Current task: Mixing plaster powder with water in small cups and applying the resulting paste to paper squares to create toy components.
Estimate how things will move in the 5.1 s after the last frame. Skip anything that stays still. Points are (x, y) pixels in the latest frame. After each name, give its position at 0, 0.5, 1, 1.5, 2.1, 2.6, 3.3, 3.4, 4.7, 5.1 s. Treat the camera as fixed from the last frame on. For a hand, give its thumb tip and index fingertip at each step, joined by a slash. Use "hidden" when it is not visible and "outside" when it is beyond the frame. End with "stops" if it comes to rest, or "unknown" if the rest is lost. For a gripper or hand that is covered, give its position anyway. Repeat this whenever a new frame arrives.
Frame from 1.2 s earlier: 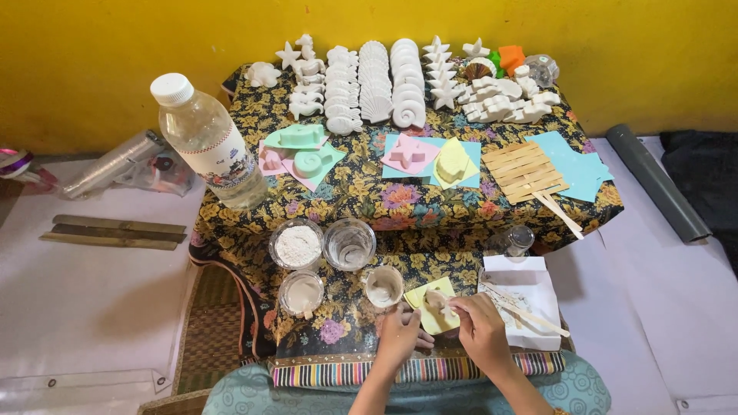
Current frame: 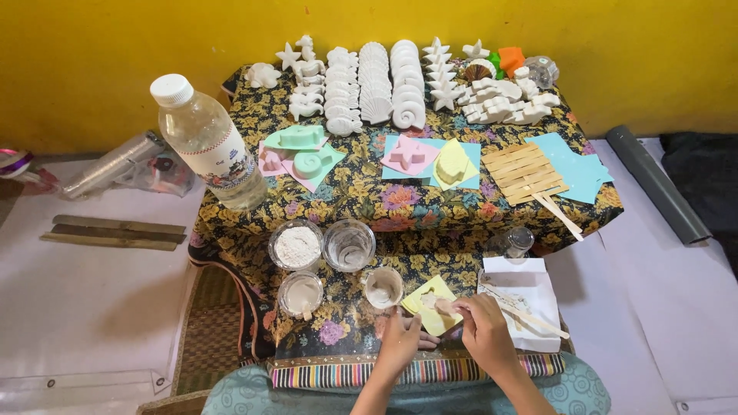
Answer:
small wooden spoon: (451, 308) (449, 304) (445, 306) (444, 299) (440, 301) (439, 300) (445, 301) (448, 300) (391, 293) (391, 293)
left hand: (419, 319)/(399, 307) (424, 320)/(427, 322) (413, 315)/(407, 305) (420, 315)/(419, 308) (437, 325)/(447, 318) (436, 325)/(447, 318) (433, 322)/(433, 314) (434, 324)/(429, 314) (420, 323)/(415, 301) (423, 336)/(407, 318)
right hand: (466, 313)/(458, 305) (465, 316)/(458, 307) (459, 312)/(451, 306) (459, 315)/(453, 307) (452, 317)/(447, 306) (452, 318)/(446, 306) (463, 316)/(457, 307) (464, 314)/(459, 304) (446, 283)/(440, 264) (445, 292)/(440, 277)

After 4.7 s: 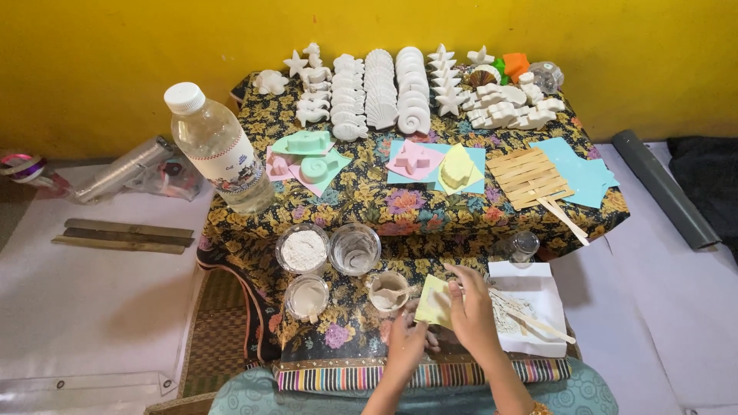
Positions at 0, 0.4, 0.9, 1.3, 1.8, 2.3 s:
yellow square mold with plaster: (438, 302) (437, 307) (431, 316) (426, 319) (427, 317) (423, 305)
small wooden spoon: (399, 294) (399, 294) (399, 294) (391, 289) (364, 285) (364, 285)
small clear plaster mixing cup: (389, 293) (389, 293) (389, 293) (384, 290) (361, 292) (361, 292)
left hand: (425, 323)/(420, 301) (428, 336)/(412, 318) (420, 336)/(409, 308) (396, 315)/(361, 293) (385, 329)/(346, 312) (405, 309)/(405, 303)
right hand: (451, 283)/(445, 265) (450, 292)/(446, 278) (451, 307)/(448, 308) (448, 318)/(439, 321) (449, 316)/(442, 314) (444, 311)/(439, 310)

